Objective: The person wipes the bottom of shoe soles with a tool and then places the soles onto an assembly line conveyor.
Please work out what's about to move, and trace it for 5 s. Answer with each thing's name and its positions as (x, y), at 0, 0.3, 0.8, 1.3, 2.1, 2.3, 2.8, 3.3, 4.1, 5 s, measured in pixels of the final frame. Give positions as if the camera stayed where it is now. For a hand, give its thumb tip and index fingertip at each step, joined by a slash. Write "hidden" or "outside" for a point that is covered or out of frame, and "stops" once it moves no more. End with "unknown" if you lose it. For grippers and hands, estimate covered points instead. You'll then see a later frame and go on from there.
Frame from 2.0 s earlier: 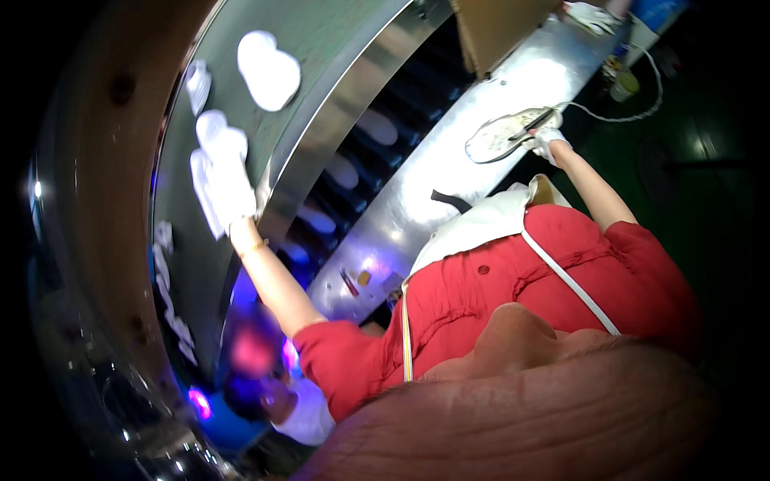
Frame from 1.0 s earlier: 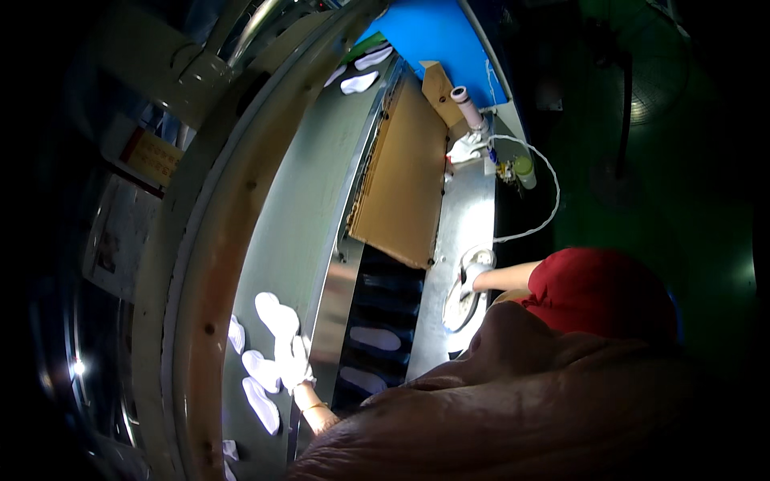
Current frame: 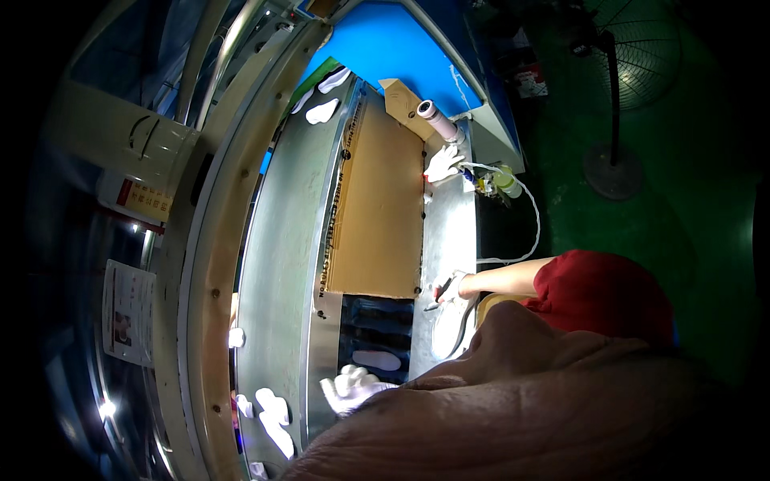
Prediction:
black brush with hose: (443, 290) (446, 278) (404, 322) (404, 330) (440, 346) (428, 346) (413, 346) (415, 343) (413, 355) (405, 344)
white shoe sole: (375, 391) (392, 388) (381, 372) (387, 369) (377, 372) (358, 373) (326, 392) (323, 394) (362, 382) (342, 413)
left hand: (311, 385)/(316, 371) (356, 370)/(369, 347) (378, 379)/(379, 348) (380, 377)/(389, 349) (384, 388)/(394, 353) (372, 392)/(378, 351) (354, 413)/(353, 358) (345, 412)/(353, 357) (360, 357)/(382, 343) (349, 399)/(358, 372)
right hand: (441, 302)/(436, 297) (435, 300)/(430, 296) (395, 337)/(396, 329) (398, 349)/(393, 341) (433, 357)/(430, 353) (421, 359)/(421, 355) (408, 360)/(407, 358) (416, 359)/(412, 357) (423, 372)/(417, 371) (404, 360)/(401, 352)

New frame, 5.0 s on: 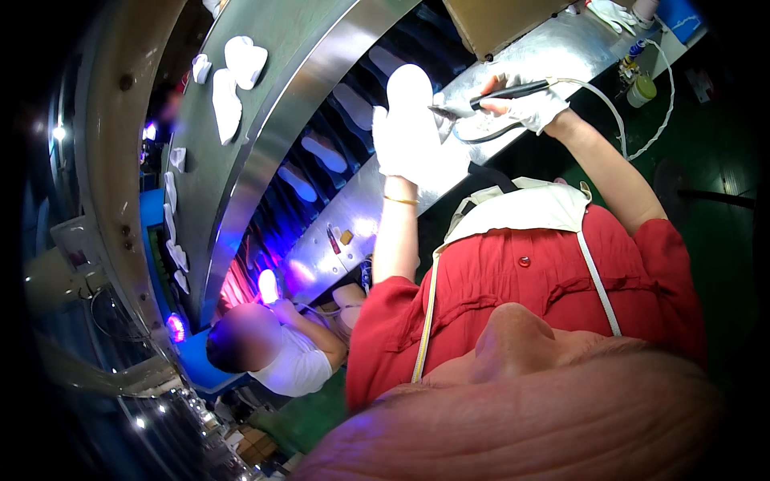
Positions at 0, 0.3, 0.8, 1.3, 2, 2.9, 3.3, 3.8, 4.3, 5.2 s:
black brush with hose: (503, 94) (502, 77) (494, 131) (487, 155) (479, 151) (482, 144) (468, 148) (477, 123) (496, 97) (468, 87)
white shoe sole: (420, 123) (466, 125) (446, 113) (419, 109) (398, 98) (397, 89) (421, 93) (439, 115) (434, 93) (423, 108)
left hand: (369, 104)/(401, 77) (407, 112)/(441, 86) (398, 112)/(430, 85) (377, 106)/(405, 77) (362, 130)/(398, 84) (355, 108)/(399, 80) (379, 92)/(413, 82) (416, 91)/(438, 95) (393, 93)/(429, 85) (386, 118)/(419, 98)
right hand: (484, 108)/(485, 97) (473, 87)/(476, 78) (474, 138)/(466, 124) (467, 161)/(466, 153) (460, 161)/(462, 152) (463, 164)/(461, 156) (458, 161)/(452, 156) (471, 147)/(466, 141) (481, 125)/(478, 115) (446, 104)/(451, 98)

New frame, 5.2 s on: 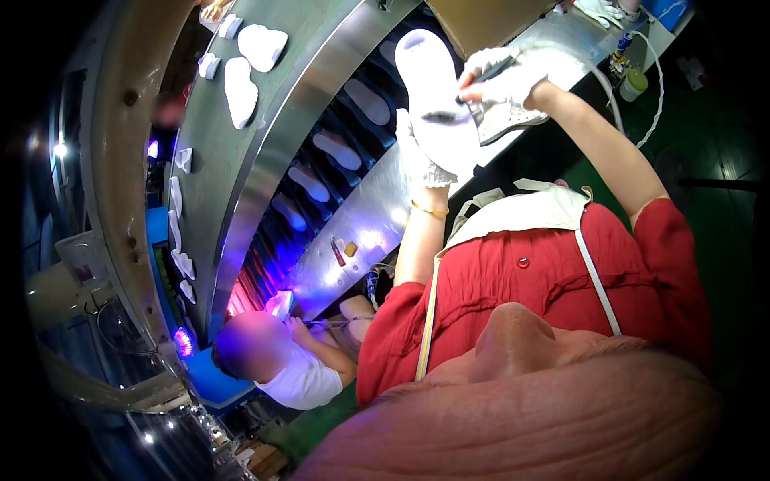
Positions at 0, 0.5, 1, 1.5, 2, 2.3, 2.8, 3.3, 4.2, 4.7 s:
black brush with hose: (481, 79) (505, 106) (505, 107) (540, 85) (541, 96) (530, 102) (517, 100) (479, 124) (510, 150) (490, 151)
white shoe sole: (437, 102) (436, 104) (427, 96) (365, 43) outside outside hidden hidden hidden hidden
white shoe sole: (261, 47) (261, 47) (261, 47) (261, 47) (255, 35) (264, 50) (445, 168) (465, 138) (447, 140) (388, 115)
left hand: (401, 113)/(432, 92) (399, 115)/(432, 94) (391, 109)/(421, 85) (313, 49)/(352, 13) (310, 22)/(286, 6) (257, 69)/(251, 64) (371, 123)/(422, 105) (409, 121)/(454, 100) (398, 136)/(449, 110) (364, 142)/(419, 88)
right hand: (461, 96)/(465, 91) (488, 121)/(483, 112) (499, 112)/(489, 118) (523, 96)/(522, 91) (522, 106)/(521, 99) (510, 111)/(506, 104) (497, 105)/(499, 94) (463, 127)/(459, 114) (491, 158)/(492, 155) (472, 158)/(471, 151)

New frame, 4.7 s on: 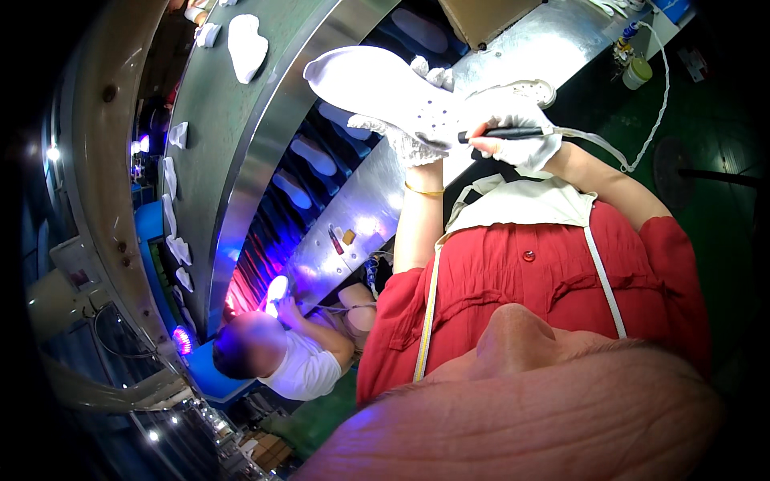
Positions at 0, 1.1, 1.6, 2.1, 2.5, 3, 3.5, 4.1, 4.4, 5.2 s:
black brush with hose: (496, 133) (495, 102) (499, 93) (509, 85) (496, 104) (492, 127) (506, 111) (496, 123) (497, 108) (491, 130)
white shoe sole: (387, 95) (442, 86) (436, 92) (427, 105) (465, 110) (436, 98) (427, 96) (410, 73) (412, 71) (418, 66)
left hand: (361, 123)/(420, 67) (409, 59)/(439, 61) (407, 63)/(436, 62) (384, 86)/(423, 67) (416, 97)/(457, 77) (389, 97)/(427, 69) (374, 98)/(408, 63) (371, 106)/(407, 63) (369, 100)/(411, 62) (368, 82)/(415, 57)
right hand: (476, 140)/(476, 133) (487, 132)/(479, 124) (494, 116)/(488, 107) (489, 94)/(490, 84) (475, 103)/(474, 89) (482, 129)/(468, 114) (483, 124)/(481, 118) (476, 134)/(476, 125) (477, 122)/(474, 115) (480, 136)/(474, 132)

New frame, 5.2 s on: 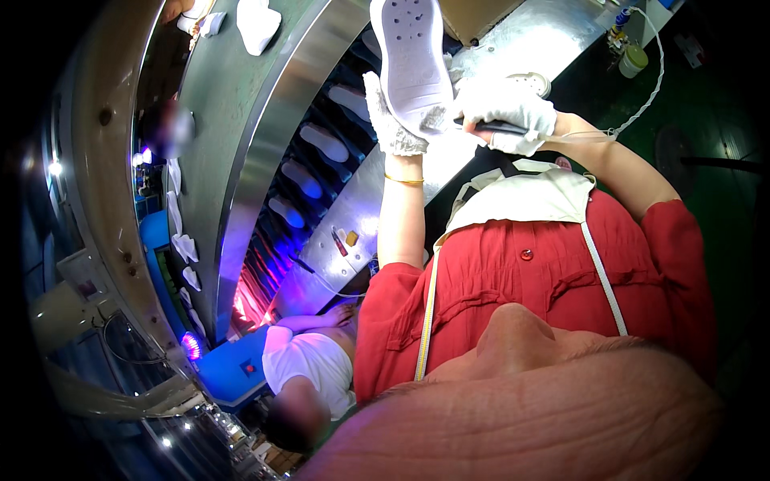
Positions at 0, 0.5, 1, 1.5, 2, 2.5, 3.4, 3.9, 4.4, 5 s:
black brush with hose: (491, 126) (480, 104) (487, 90) (513, 63) (495, 66) (485, 34) (501, 85) (545, 58) (528, 83) (536, 74)
white shoe sole: (413, 60) (448, 69) (452, 95) (447, 68) (443, 74) (444, 81) (424, 71) outside outside outside
white shoe sole: (257, 23) (257, 23) (257, 23) (257, 23) (257, 23) (257, 23) (257, 23) (257, 23) (276, 4) (356, 117)
left hand: (361, 79)/(409, 50) (401, 57)/(437, 57) (440, 65)/(455, 67) (404, 61)/(446, 59) (407, 88)/(437, 67) (400, 93)/(436, 71) (392, 86)/(415, 63) (281, 11)/outside (301, 12)/(290, 10) (265, 45)/(289, 40)
right hand: (480, 132)/(473, 129) (473, 124)/(466, 115) (488, 107)/(483, 104) (494, 89)/(496, 85) (464, 83)/(465, 80) (459, 50)/(462, 46) (502, 93)/(490, 96) (524, 66)/(523, 61) (513, 93)/(510, 84) (515, 82)/(513, 74)

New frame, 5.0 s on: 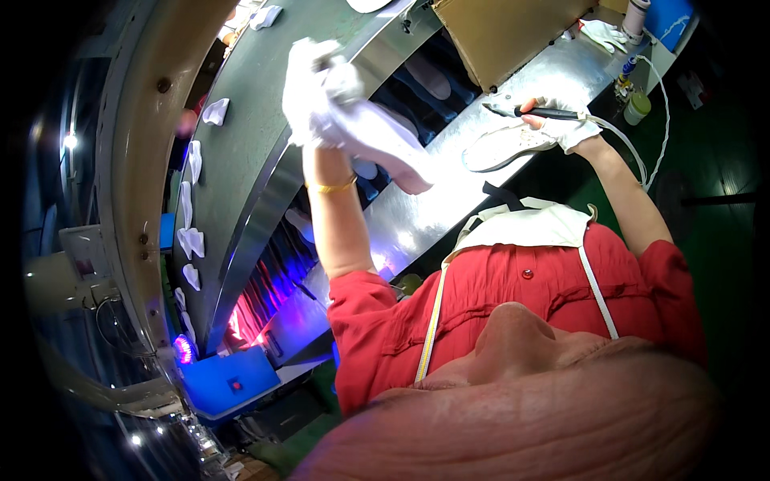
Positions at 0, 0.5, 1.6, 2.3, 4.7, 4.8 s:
black brush with hose: (545, 113) (575, 110) (491, 151) (501, 168) (501, 120) (503, 128)
white shoe sole: (375, 138) (422, 132) (460, 172) (450, 173) (399, 148) (432, 162)
left hand: (297, 60)/(319, 60) (388, 29)/(410, 32) (405, 155)/(435, 134) (434, 175)/(449, 157) (410, 145)/(400, 116) (415, 151)/(418, 128)
right hand: (525, 121)/(524, 113) (556, 113)/(556, 102) (468, 163)/(467, 153) (486, 174)/(485, 170) (486, 140)/(483, 127) (487, 145)/(486, 132)

